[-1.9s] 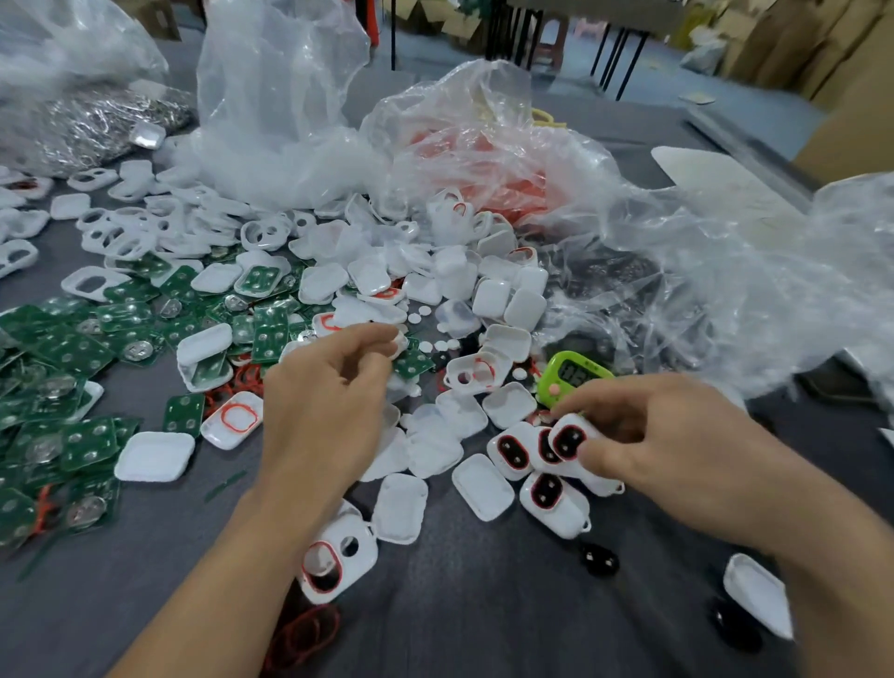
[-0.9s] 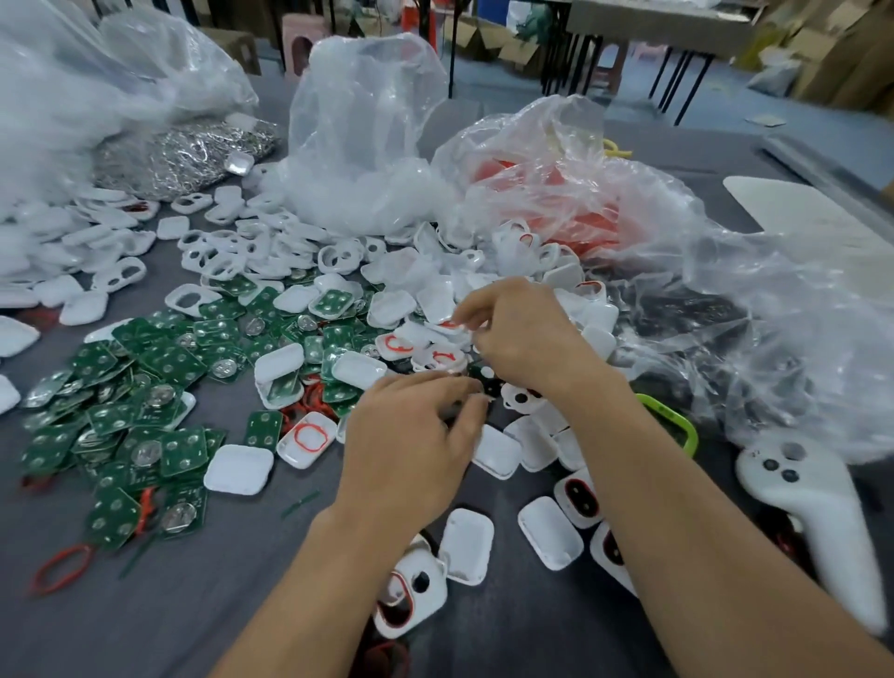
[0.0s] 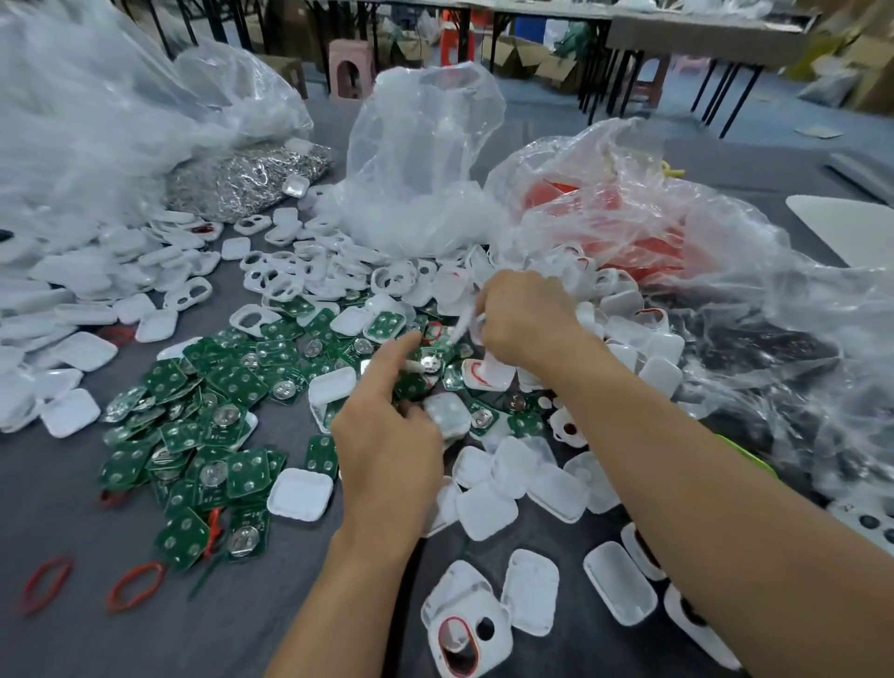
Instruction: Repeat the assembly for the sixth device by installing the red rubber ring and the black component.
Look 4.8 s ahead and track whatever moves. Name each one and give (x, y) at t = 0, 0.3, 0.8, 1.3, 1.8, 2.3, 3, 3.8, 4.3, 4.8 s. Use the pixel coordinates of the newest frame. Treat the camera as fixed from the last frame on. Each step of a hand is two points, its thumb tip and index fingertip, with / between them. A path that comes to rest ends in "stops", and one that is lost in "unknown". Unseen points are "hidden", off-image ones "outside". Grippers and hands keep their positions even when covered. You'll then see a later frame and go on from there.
white front casing with oval opening: hidden hidden hidden (462, 390) (488, 413) (481, 424) (476, 436) (549, 446) (540, 423) (543, 429)
left hand: (398, 418)/(422, 331) (393, 397)/(378, 328) (414, 384)/(402, 344) (458, 384)/(481, 375) (522, 395)/(497, 429) (499, 407)/(506, 397) (492, 418)/(502, 393) (535, 446)/(559, 409) (530, 437)/(543, 422) (527, 429)/(534, 414)
right hand: (496, 322)/(486, 319) (443, 307)/(409, 303) (462, 291)/(434, 262) (558, 401)/(562, 427) (675, 440)/(651, 433) (626, 435)/(643, 441) (640, 425)/(648, 443) (567, 415)/(565, 407) (547, 428)/(548, 399) (542, 432)/(543, 429)

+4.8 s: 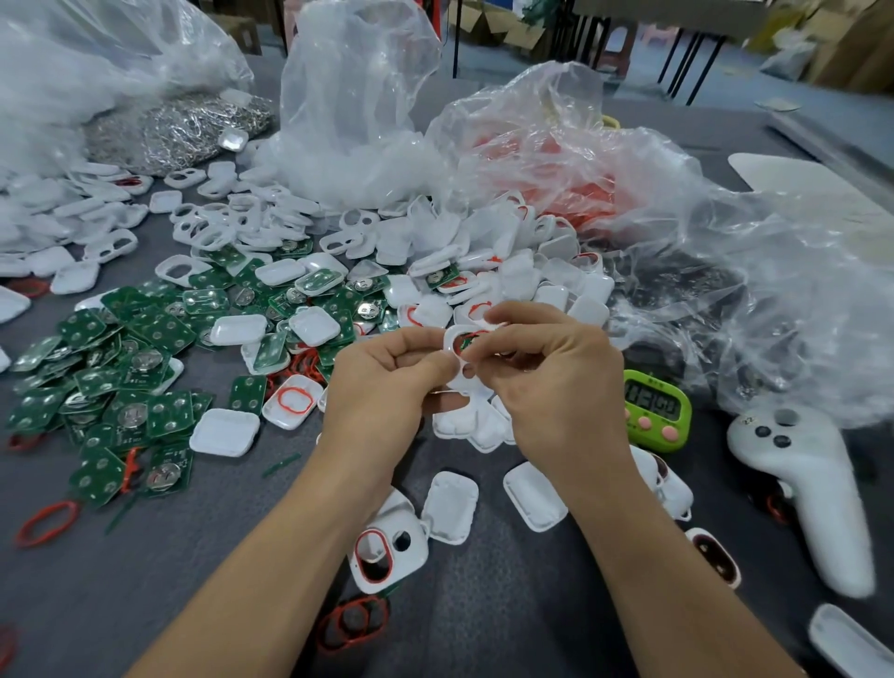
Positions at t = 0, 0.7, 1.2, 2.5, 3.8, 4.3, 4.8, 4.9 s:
white front casing with oval opening: (465, 358) (467, 360) (460, 397) (476, 391) (460, 363) (462, 381) (459, 386) (457, 375)
red rubber ring: (468, 344) (471, 349) (467, 386) (480, 378) (464, 365) (462, 375) (458, 377) (456, 365)
left hand: (452, 360)/(457, 344) (453, 362)/(457, 348) (444, 396)/(468, 373) (463, 393)/(485, 372) (461, 379)/(473, 335) (461, 395)/(485, 352) (455, 401)/(480, 362) (460, 385)/(481, 350)
right hand: (465, 361)/(461, 354) (463, 356)/(465, 331) (445, 420)/(469, 380) (469, 412)/(457, 374) (481, 352)/(480, 371) (466, 370)/(487, 392) (468, 372)/(481, 383) (469, 360)/(476, 373)

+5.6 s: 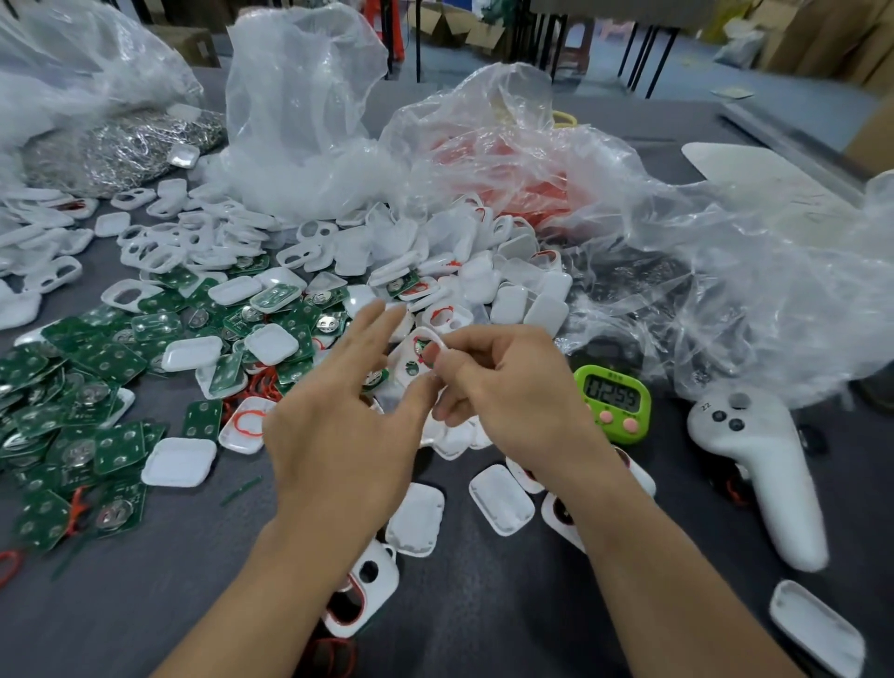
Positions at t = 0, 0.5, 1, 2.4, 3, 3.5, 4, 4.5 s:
white front casing with oval opening: (416, 359) (380, 357) (394, 363) (405, 381) (426, 382) (338, 349) (358, 361) (385, 373)
black oval insert: hidden hidden hidden (414, 370) (423, 371) (388, 357) (355, 344) (373, 357)
left hand: (437, 365)/(407, 296) (391, 365)/(400, 352) (405, 373)/(414, 351) (398, 359)/(446, 380) (428, 377)/(461, 376) (350, 334)/(370, 339) (364, 348)/(387, 348) (386, 368)/(392, 353)
right hand: (440, 350)/(428, 369) (544, 374)/(534, 370) (469, 346)/(473, 327) (421, 370)/(409, 350) (437, 364)/(431, 357) (543, 370)/(515, 375) (553, 378)/(550, 380) (407, 376)/(418, 370)

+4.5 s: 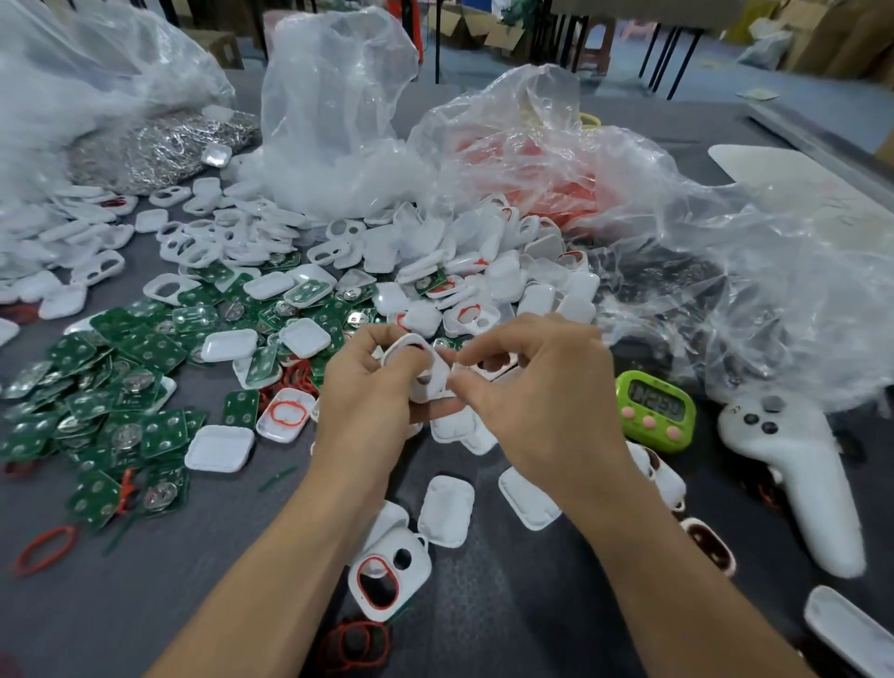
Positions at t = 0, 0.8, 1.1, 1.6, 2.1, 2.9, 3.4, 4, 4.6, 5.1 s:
white front casing with oval opening: (418, 368) (440, 378) (443, 381) (439, 377) (438, 374) (439, 370) (441, 373) (443, 370) (462, 342) (466, 341)
black oval insert: (407, 353) (434, 374) (433, 375) (426, 368) (425, 365) (428, 368) (432, 362) (433, 365) (452, 334) (457, 334)
left hand: (418, 364)/(425, 349) (437, 360)/(475, 348) (442, 369)/(481, 351) (455, 398)/(471, 350) (456, 396)/(469, 355) (461, 400)/(479, 348) (454, 395)/(479, 348) (449, 385)/(475, 343) (464, 369)/(470, 311) (459, 358)/(473, 309)
right hand: (440, 371)/(452, 365) (443, 394)/(451, 385) (456, 380)/(455, 365) (490, 346)/(486, 343) (472, 359)/(483, 369) (455, 359)/(465, 391) (455, 353)/(461, 380) (459, 360)/(468, 386) (474, 348)/(496, 371) (470, 350)/(492, 372)

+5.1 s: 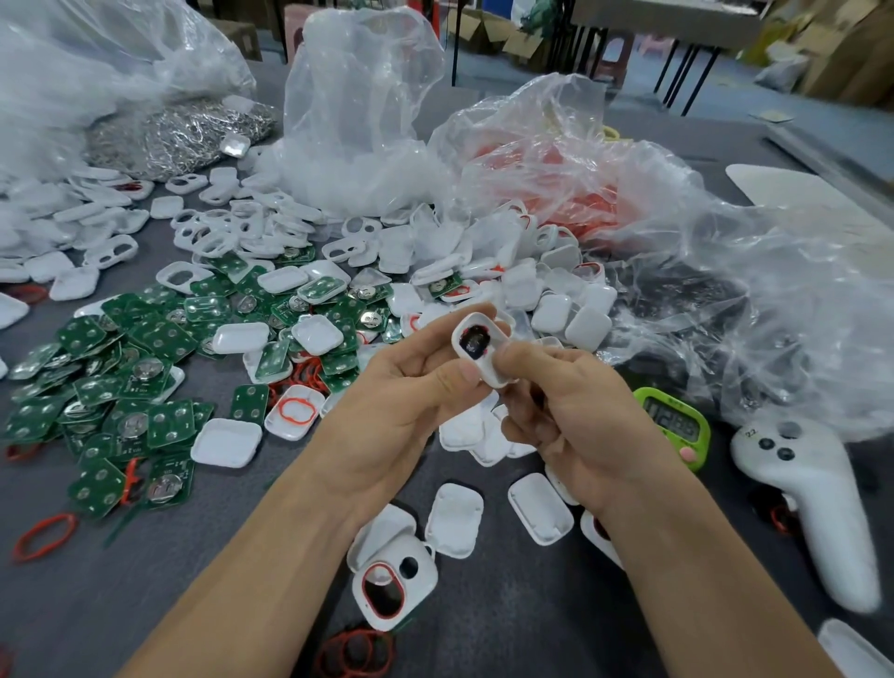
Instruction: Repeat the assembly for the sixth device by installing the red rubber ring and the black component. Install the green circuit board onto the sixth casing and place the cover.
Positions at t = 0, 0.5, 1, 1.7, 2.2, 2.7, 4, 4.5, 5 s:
white front casing with oval opening: (483, 350) (437, 322) (380, 305) (454, 356) (453, 346) (462, 358) (456, 350) (406, 318) (364, 300)
black oval insert: (475, 341) (427, 315) (371, 299) (446, 344) (442, 334) (459, 345) (450, 337) (400, 308) (358, 292)
translucent silicone pad: hidden hidden hidden (496, 319) (446, 336) (461, 353) (454, 345) (405, 315) (362, 297)
left hand: (477, 366)/(492, 317) (428, 335)/(448, 287) (367, 313)/(393, 276) (445, 358)/(472, 324) (443, 346)/(477, 317) (453, 359)/(484, 324) (452, 351)/(475, 317) (393, 321)/(423, 283) (351, 300)/(385, 275)
right hand: (486, 358)/(510, 382) (592, 308)/(581, 332) (463, 383)/(474, 384) (516, 314)/(516, 301) (483, 363)/(449, 333) (475, 358)/(456, 324) (519, 309)/(502, 317) (510, 363)/(508, 362) (464, 378)/(435, 362)

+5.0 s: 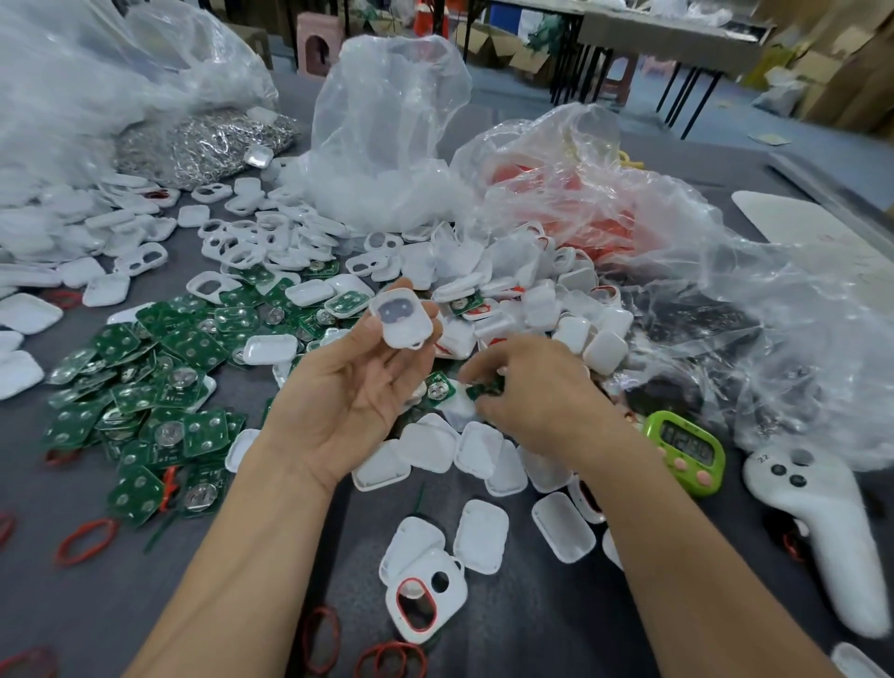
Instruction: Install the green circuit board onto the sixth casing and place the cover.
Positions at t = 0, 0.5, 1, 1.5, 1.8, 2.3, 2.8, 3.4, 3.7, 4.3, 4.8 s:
white front casing with oval opening: (401, 319) (417, 324) (439, 338) (467, 359) (481, 374) (490, 387) (490, 391) (490, 393) (489, 390) (488, 384) (487, 381)
black oval insert: (395, 310) (410, 314) (434, 328) (463, 347) (481, 360) (484, 369) hidden hidden hidden hidden hidden
translucent silicone pad: (400, 316) (414, 321) (438, 336) (466, 355) (481, 369) hidden hidden hidden hidden hidden hidden
green circuit board with coin battery: (485, 387) (502, 401) (530, 377) (534, 358) (538, 355) (502, 384) (494, 386) (490, 389) (489, 386) (489, 380) (487, 377)
left hand: (389, 318)/(422, 295) (402, 323)/(432, 300) (431, 339)/(455, 306) (456, 356)/(484, 325) (468, 367)/(501, 341) (479, 380)/(513, 354) (478, 382)/(513, 358) (476, 382)/(514, 361) (477, 381)/(512, 360) (476, 374)/(509, 351) (476, 376)/(508, 349)
right hand: (487, 395)/(460, 378) (506, 402)/(501, 395) (536, 382)/(537, 364) (542, 362)/(550, 352) (545, 350)/(541, 334) (511, 367)/(521, 366) (504, 363)/(507, 363) (501, 364)/(501, 356) (498, 360)/(499, 351) (500, 354)/(508, 339) (503, 377)/(490, 350)

